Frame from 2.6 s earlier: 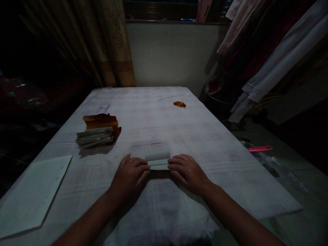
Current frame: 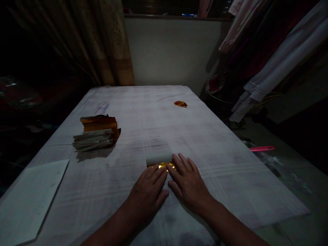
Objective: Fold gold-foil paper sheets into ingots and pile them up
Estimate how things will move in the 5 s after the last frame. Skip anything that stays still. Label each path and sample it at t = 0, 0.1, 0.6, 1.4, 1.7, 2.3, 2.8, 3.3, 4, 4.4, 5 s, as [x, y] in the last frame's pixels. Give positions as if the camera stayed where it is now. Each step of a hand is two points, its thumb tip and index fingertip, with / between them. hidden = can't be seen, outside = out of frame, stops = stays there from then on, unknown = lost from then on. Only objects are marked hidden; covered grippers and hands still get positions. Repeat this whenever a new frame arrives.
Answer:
left hand: [166, 190]/[170, 172] [166, 190]/[169, 173] [166, 190]/[169, 174] [154, 190]/[158, 174] [149, 189]/[155, 175] [147, 187]/[154, 175] [149, 186]/[154, 175] [139, 186]/[145, 182] [155, 176]/[155, 173] [150, 179]/[156, 178] [153, 173]/[152, 176]
right hand: [170, 179]/[167, 165] [171, 179]/[169, 164] [173, 185]/[169, 168] [165, 190]/[163, 167] [160, 189]/[159, 166] [170, 186]/[170, 163] [159, 196]/[160, 172] [169, 189]/[166, 168] [159, 179]/[155, 174] [160, 174]/[158, 174] [161, 170]/[161, 173]

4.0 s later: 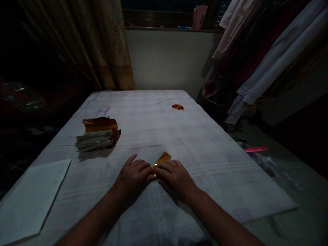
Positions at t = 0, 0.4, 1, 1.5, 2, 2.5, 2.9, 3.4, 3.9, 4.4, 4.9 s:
gold-foil paper sheet with white backing: [159, 163] [159, 163] [159, 161] [159, 161] [159, 160] [158, 162] [158, 162] [161, 162] [161, 162] [151, 170] [151, 171]
left hand: [154, 174]/[154, 171] [149, 177]/[154, 176] [151, 171]/[150, 175] [151, 171]/[148, 175] [152, 170]/[148, 174] [151, 170]/[148, 173] [150, 170]/[147, 173] [154, 172]/[157, 173] [157, 168]/[157, 169] [139, 172]/[145, 172] [151, 172]/[147, 176]
right hand: [157, 178]/[154, 172] [158, 173]/[157, 173] [159, 170]/[160, 172] [159, 167]/[161, 171] [159, 168]/[161, 171] [159, 168]/[162, 168] [159, 169]/[162, 167] [162, 169]/[165, 164] [172, 163]/[163, 157] [161, 176]/[158, 177] [159, 181]/[156, 176]

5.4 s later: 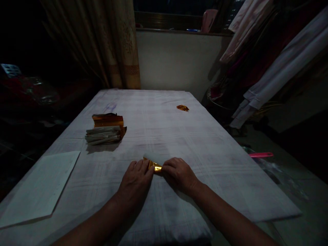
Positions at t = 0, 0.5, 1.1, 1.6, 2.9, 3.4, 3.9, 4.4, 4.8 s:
left hand: [147, 173]/[154, 169] [152, 179]/[160, 170] [154, 179]/[161, 170] [155, 179]/[160, 169] [152, 185]/[157, 174] [153, 183]/[157, 175] [154, 183]/[156, 180] [155, 181]/[156, 178] [149, 175]/[154, 173]
right hand: [162, 171]/[161, 171] [163, 169]/[164, 170] [163, 166]/[165, 170] [165, 167]/[165, 170] [166, 166]/[163, 167] [159, 165]/[163, 165] [160, 163]/[164, 164] [166, 161]/[164, 161] [163, 170]/[152, 166]

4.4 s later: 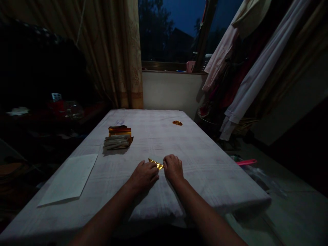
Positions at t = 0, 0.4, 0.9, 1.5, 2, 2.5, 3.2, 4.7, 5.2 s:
left hand: [157, 176]/[158, 173] [152, 171]/[156, 170] [155, 170]/[156, 170] [154, 161]/[155, 165] [155, 165]/[155, 168] [152, 167]/[155, 166] [151, 168]/[157, 166] [152, 167]/[151, 166] [153, 164]/[156, 164]
right hand: [165, 162]/[163, 162] [163, 169]/[154, 165] [159, 174]/[154, 168] [161, 174]/[160, 170] [159, 166]/[159, 168] [159, 164]/[160, 167] [159, 162]/[161, 165] [172, 169]/[166, 164] [166, 163]/[163, 161]

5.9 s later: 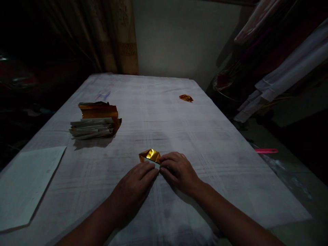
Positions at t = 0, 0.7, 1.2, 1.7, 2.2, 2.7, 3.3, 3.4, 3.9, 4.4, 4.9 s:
left hand: [151, 181]/[160, 171] [150, 180]/[160, 169] [151, 180]/[159, 169] [150, 181]/[159, 170] [146, 183]/[154, 175] [147, 180]/[151, 178] [134, 164]/[139, 159] [135, 162]/[141, 158] [140, 165]/[142, 162] [139, 164]/[140, 167] [140, 164]/[142, 166]
right hand: [161, 168]/[160, 168] [161, 167]/[160, 166] [160, 167]/[161, 167] [162, 166]/[160, 165] [161, 166]/[158, 165] [154, 168]/[157, 165] [158, 172]/[155, 166] [158, 172]/[154, 167] [159, 166]/[156, 164] stops

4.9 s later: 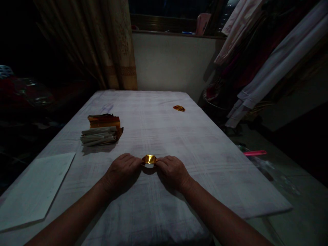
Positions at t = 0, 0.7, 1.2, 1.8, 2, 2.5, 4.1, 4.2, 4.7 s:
left hand: [140, 165]/[142, 167] [142, 164]/[140, 167] [144, 161]/[140, 166] [144, 160]/[142, 161] [147, 161]/[152, 160] [147, 163]/[152, 159] unknown
right hand: [158, 167]/[155, 166] [160, 163]/[159, 165] [160, 161]/[161, 163] [161, 160]/[158, 160] [161, 161]/[159, 161] [150, 178]/[149, 159] [150, 178]/[149, 158] [150, 178]/[149, 158] [157, 178]/[154, 159]

